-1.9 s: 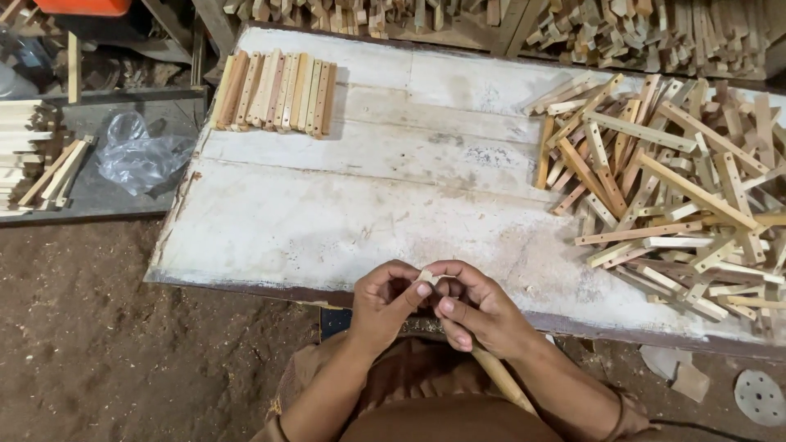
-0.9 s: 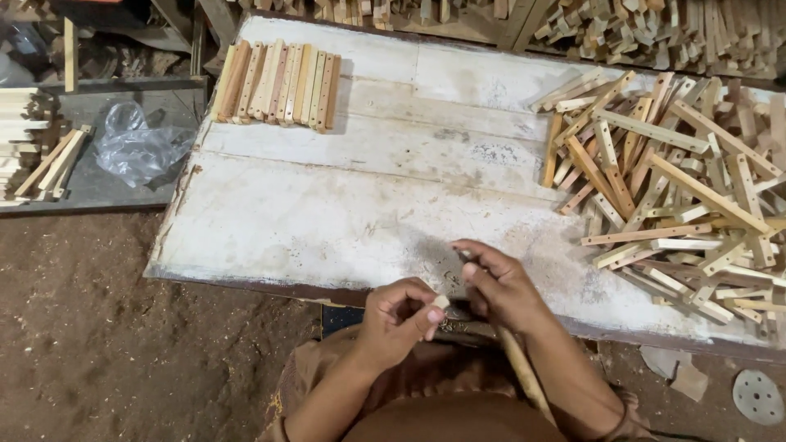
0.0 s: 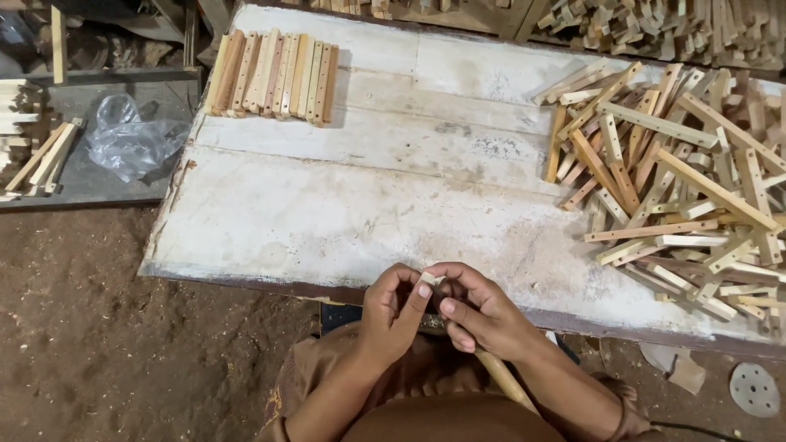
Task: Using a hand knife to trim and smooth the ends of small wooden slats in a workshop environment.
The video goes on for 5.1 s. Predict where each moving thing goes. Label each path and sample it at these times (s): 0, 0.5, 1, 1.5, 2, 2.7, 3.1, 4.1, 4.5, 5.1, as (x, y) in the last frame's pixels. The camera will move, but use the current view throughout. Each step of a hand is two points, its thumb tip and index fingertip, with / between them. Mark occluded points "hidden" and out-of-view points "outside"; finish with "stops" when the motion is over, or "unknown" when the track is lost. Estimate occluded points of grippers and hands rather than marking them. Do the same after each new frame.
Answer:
knife with long wooden handle: (491, 361) (489, 362) (491, 348) (490, 348) (493, 342) (503, 333) (491, 353) (498, 345) (489, 355) (486, 354)
pale wooden slat with holes: (426, 284) (424, 287) (425, 310) (407, 298) (428, 288) (390, 271) (427, 280) (426, 303) (419, 282) (422, 283)
left hand: (425, 284)/(427, 290) (424, 288)/(424, 294) (433, 308)/(431, 311) (404, 273)/(425, 266) (427, 274)/(424, 253) (372, 258)/(381, 242) (426, 282)/(425, 275) (434, 299)/(432, 299) (418, 276)/(430, 279) (426, 281)/(418, 285)
right hand: (443, 302)/(425, 275) (442, 305)/(423, 281) (452, 281)/(435, 258) (452, 292)/(435, 257) (459, 281)/(445, 255) (471, 273)/(458, 249) (447, 297)/(428, 268) (462, 279)/(447, 257) (450, 295)/(436, 263) (444, 298)/(425, 274)

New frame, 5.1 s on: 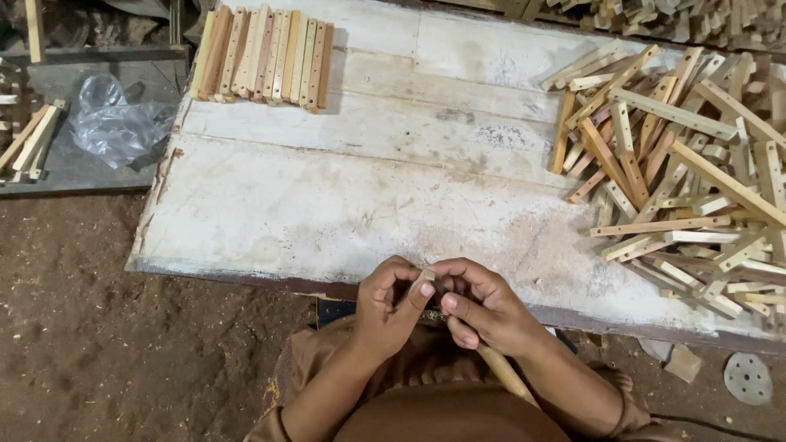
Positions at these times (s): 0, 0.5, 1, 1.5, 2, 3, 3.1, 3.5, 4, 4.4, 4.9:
knife with long wooden handle: (491, 356) (492, 353) (490, 351) (502, 350) (491, 356) (505, 339) (495, 339) (520, 333) (515, 336) (501, 347) (498, 358)
pale wooden slat with holes: (425, 281) (427, 281) (426, 281) (422, 285) (425, 280) (389, 293) (393, 278) (442, 294) (441, 293) (436, 274) (435, 277)
left hand: (430, 280)/(421, 283) (433, 278)/(424, 282) (431, 279)/(427, 284) (414, 277)/(436, 299) (428, 277)/(429, 288) (326, 248)/(373, 290) (334, 250)/(366, 274) (433, 310)/(456, 278) (460, 292)/(459, 275) (446, 282)/(443, 261) (434, 288)/(433, 256)
right hand: (447, 297)/(427, 271) (455, 292)/(436, 269) (454, 292)/(436, 267) (473, 290)/(456, 254) (447, 297)/(430, 270) (472, 270)/(456, 247) (456, 282)/(443, 263) (478, 272)/(476, 238) (484, 268)/(468, 251) (461, 287)/(446, 261) (450, 297)/(437, 272)

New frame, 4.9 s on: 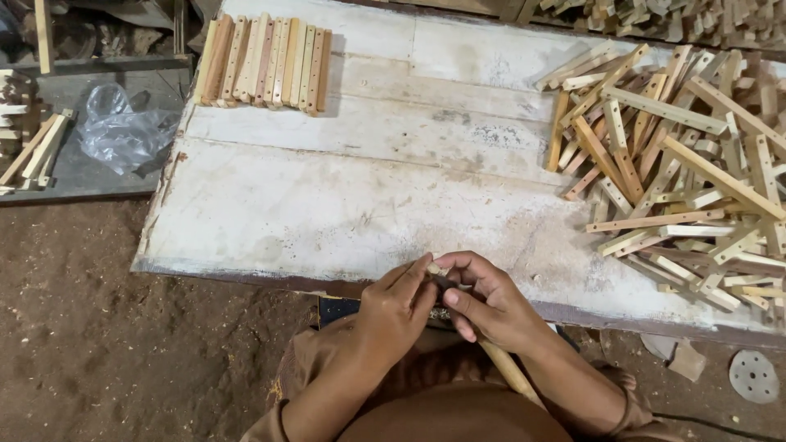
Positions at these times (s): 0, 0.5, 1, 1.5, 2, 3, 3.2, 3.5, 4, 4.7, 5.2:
knife with long wooden handle: (495, 351) (510, 339) (497, 357) (496, 357) (503, 344) (494, 355) (495, 357) (495, 348) stops
pale wooden slat with holes: (432, 274) (435, 278) (435, 280) (436, 279) (430, 270) (434, 278) (435, 281) (433, 277) (429, 273) (426, 275) (420, 290)
left hand: (432, 284)/(430, 253) (441, 288)/(444, 260) (439, 283)/(429, 275) (439, 283)/(430, 275) (425, 270)/(437, 267) (431, 278)/(427, 277) (436, 280)/(430, 279) (435, 279)/(429, 280) (423, 268)/(436, 277) (428, 271)/(430, 283) (418, 284)/(430, 290)
right hand: (447, 292)/(434, 268) (479, 276)/(465, 243) (456, 299)/(439, 268) (459, 300)/(442, 272) (469, 278)/(453, 245) (456, 299)/(438, 268) (452, 299)/(436, 271) (458, 289)/(440, 271) (458, 292)/(440, 261) (453, 290)/(433, 269) (465, 287)/(448, 254)

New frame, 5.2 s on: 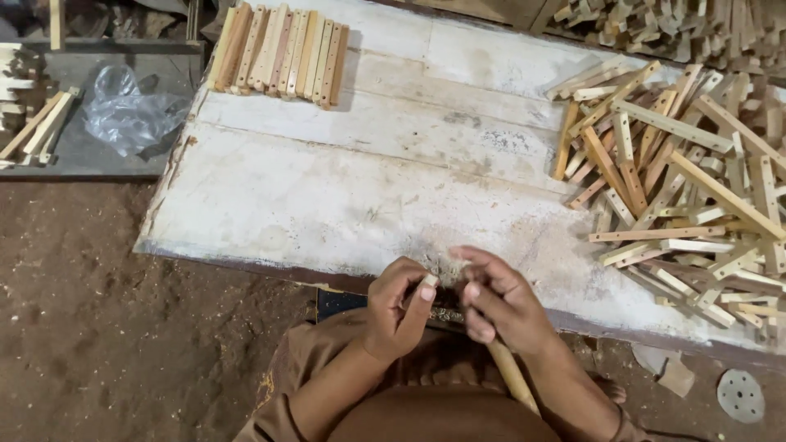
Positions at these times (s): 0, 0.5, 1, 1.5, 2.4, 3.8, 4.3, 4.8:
knife with long wooden handle: (497, 349) (509, 335) (492, 349) (491, 349) (489, 305) (382, 92) (514, 221) (656, 355)
pale wooden slat with holes: (429, 285) (437, 295) (433, 272) (432, 273) (418, 281) (263, 45) stops
orange-brown wooden slat with holes: (605, 163) (605, 163) (605, 163) (605, 163) (605, 163) (605, 163) (605, 163) (630, 167)
left hand: (428, 279)/(439, 285) (437, 290)/(450, 295) (431, 266)/(444, 270) (434, 268)/(442, 273) (420, 296)/(425, 299) (245, 62)/(227, 46) (347, 74)/(312, 32) (610, 158)/(627, 149)
right hand: (472, 285)/(457, 252) (476, 261)/(467, 245) (454, 289)/(440, 262) (453, 289)/(437, 266) (428, 256)/(446, 178) (335, 12)/outside (457, 124)/(469, 80) (677, 278)/(638, 231)

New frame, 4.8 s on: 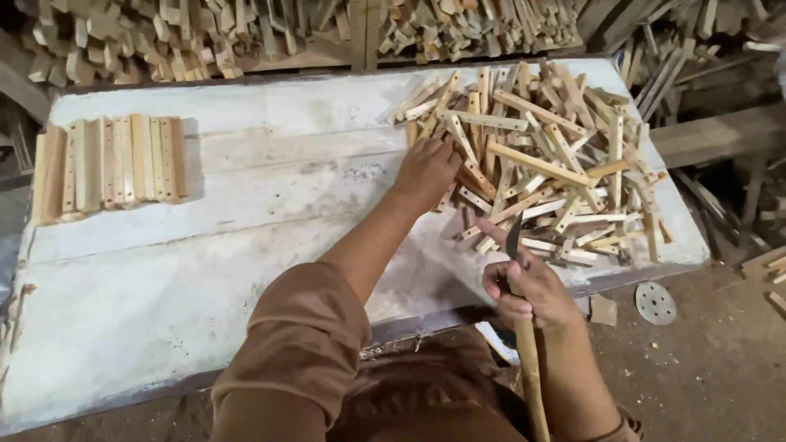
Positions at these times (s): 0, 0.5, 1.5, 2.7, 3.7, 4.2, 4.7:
knife with long wooden handle: (524, 331) (492, 323) (385, 393) (390, 396) (387, 402) (385, 410) (405, 370)
orange-brown wooden slat with holes: (467, 169) (383, 254) (297, 343) (305, 340) (306, 344) (299, 355) (300, 367)
left hand: (450, 166)/(458, 155) (371, 283)/(374, 254) (310, 338)/(299, 319) (314, 343)/(299, 323) (310, 350)/(309, 338) (301, 357)/(300, 357) (301, 367)/(310, 362)
right hand: (512, 261)/(481, 226) (473, 242)/(448, 219) (327, 348)/(308, 317) (332, 352)/(313, 325) (333, 357)/(310, 327) (327, 368)/(304, 347) (355, 314)/(335, 294)

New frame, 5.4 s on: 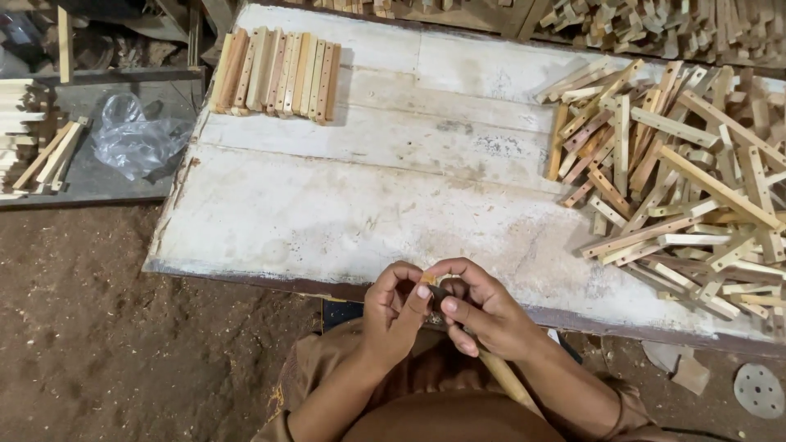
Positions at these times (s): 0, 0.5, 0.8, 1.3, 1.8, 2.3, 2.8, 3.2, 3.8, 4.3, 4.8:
knife with long wooden handle: (493, 361) (494, 360) (493, 362) (516, 335) (494, 361) (495, 357) (493, 359) (498, 357) (508, 340) (516, 336) (505, 353)
orange-brown wooden slat with holes: (425, 284) (425, 287) (425, 286) (430, 307) (426, 279) (424, 280) (428, 284) (427, 289) (414, 283) (443, 315) (442, 271)
left hand: (425, 287)/(426, 285) (425, 288)/(425, 287) (425, 289)/(424, 288) (431, 306)/(436, 310) (425, 282)/(427, 282) (424, 280)/(423, 288) (430, 284)/(427, 289) (432, 285)/(429, 294) (362, 260)/(386, 265) (455, 295)/(451, 261) (440, 285)/(439, 256)
right hand: (445, 300)/(426, 276) (449, 303)/(426, 280) (447, 306)/(425, 280) (476, 260)/(460, 238) (446, 299)/(426, 271) (453, 296)/(431, 275) (449, 300)/(431, 279) (460, 295)/(442, 274) (469, 284)/(463, 269) (481, 260)/(465, 237) (458, 292)/(443, 264)

